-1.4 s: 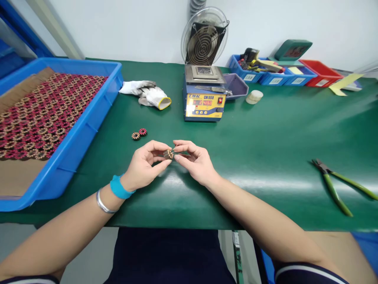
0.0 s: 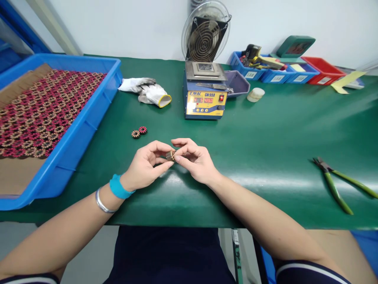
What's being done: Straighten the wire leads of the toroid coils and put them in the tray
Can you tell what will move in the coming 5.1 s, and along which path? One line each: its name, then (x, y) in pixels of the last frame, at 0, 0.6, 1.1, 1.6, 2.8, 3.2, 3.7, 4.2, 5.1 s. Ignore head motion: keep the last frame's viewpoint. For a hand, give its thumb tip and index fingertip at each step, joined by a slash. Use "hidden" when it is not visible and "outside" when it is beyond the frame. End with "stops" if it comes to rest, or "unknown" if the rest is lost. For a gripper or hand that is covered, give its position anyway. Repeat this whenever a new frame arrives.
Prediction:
left hand: (174, 162)/(172, 153) (173, 161)/(171, 153) (173, 164)/(173, 155) (171, 159)/(174, 155) (167, 160)/(174, 154) (167, 160)/(174, 153) (169, 158)/(171, 149) (170, 161)/(172, 150) (172, 162)/(167, 155)
right hand: (172, 158)/(174, 160) (176, 153)/(175, 154) (180, 151)/(184, 159) (176, 151)/(178, 156) (176, 151)/(183, 156) (176, 150)/(182, 156) (176, 154)/(178, 152) (179, 153)/(183, 158) (177, 160)/(176, 163)

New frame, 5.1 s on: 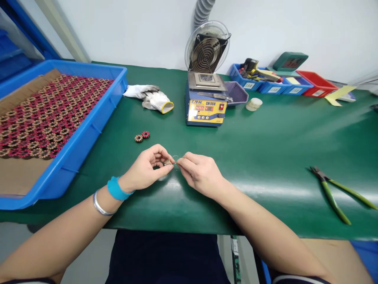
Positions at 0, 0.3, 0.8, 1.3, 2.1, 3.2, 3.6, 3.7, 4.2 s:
gold wire-wound toroid coil: (168, 163) (167, 167) (161, 169) (162, 168) (156, 159) (157, 160) (159, 165) (160, 166) (163, 172)
left hand: (174, 167)/(169, 160) (170, 173)/(176, 162) (173, 172)/(170, 175) (171, 169)/(169, 174) (171, 158)/(168, 163) (171, 158)/(167, 162) (171, 158)/(167, 163) (172, 159)/(167, 164) (171, 170)/(169, 176)
right hand: (179, 164)/(177, 168) (177, 169)/(177, 173) (177, 170)/(178, 174) (180, 166)/(180, 171) (177, 161)/(171, 157) (174, 165)/(167, 156) (175, 165)/(167, 160) (176, 164)/(167, 160) (174, 166)/(176, 173)

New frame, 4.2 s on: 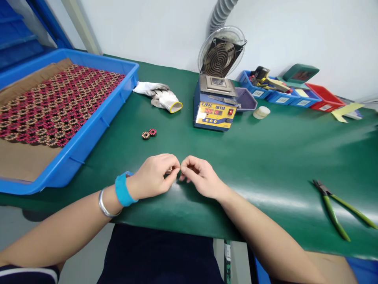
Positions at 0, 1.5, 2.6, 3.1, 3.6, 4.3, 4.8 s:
gold wire-wound toroid coil: (169, 171) (167, 170) hidden hidden hidden hidden (171, 161)
left hand: (178, 170)/(175, 176) (175, 170)/(172, 175) (177, 168)/(170, 172) (185, 170)/(170, 176) (185, 167)/(173, 175) (182, 161)/(175, 165) (173, 163)/(177, 150)
right hand: (181, 167)/(182, 173) (179, 165)/(181, 174) (181, 169)/(179, 172) (178, 173)/(179, 175) (177, 170)/(180, 173) (198, 151)/(195, 161) (183, 162)/(183, 169)

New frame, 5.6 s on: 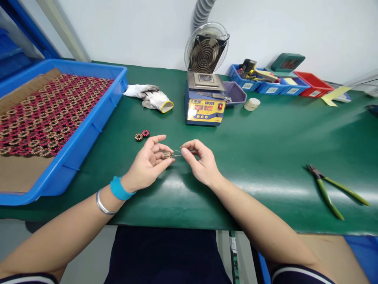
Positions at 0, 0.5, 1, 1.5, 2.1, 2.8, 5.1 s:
left hand: (172, 159)/(165, 138) (172, 154)/(166, 138) (174, 162)/(169, 142) (174, 161)/(170, 141) (175, 155)/(170, 149) (175, 160)/(157, 169) (140, 142)/(139, 135)
right hand: (182, 149)/(183, 153) (174, 154)/(177, 158) (176, 156)/(182, 164) (181, 149)/(186, 158) (178, 152)/(181, 155) (169, 167)/(170, 163) unknown

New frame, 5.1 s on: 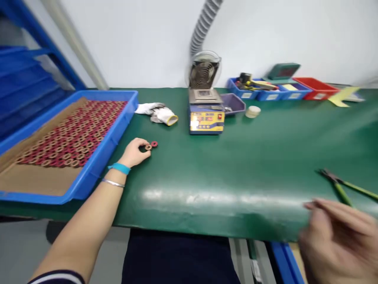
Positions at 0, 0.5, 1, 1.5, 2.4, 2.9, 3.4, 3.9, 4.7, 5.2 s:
gold wire-wound toroid coil: (148, 147) (166, 156) (175, 164) (175, 165) (175, 164) (175, 164) (172, 163) (175, 164) stops
left hand: (148, 152)/(148, 146) (169, 159)/(168, 151) (176, 169)/(180, 160) (177, 170)/(180, 164) (179, 169)/(177, 161) (180, 169)/(178, 163) (178, 167)/(171, 160) (179, 168)/(176, 162) stops

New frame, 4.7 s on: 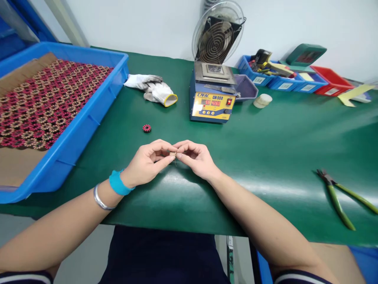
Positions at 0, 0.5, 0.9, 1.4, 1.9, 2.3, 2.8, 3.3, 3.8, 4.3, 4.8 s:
right hand: (174, 155)/(178, 157) (181, 152)/(186, 156) (176, 156)/(178, 154) (176, 160)/(176, 163) (177, 150)/(178, 152) (182, 144)/(184, 150) (176, 150)/(178, 154) (176, 153)/(177, 159) (183, 144)/(182, 151) (181, 152)/(187, 157) (176, 155)/(178, 159)

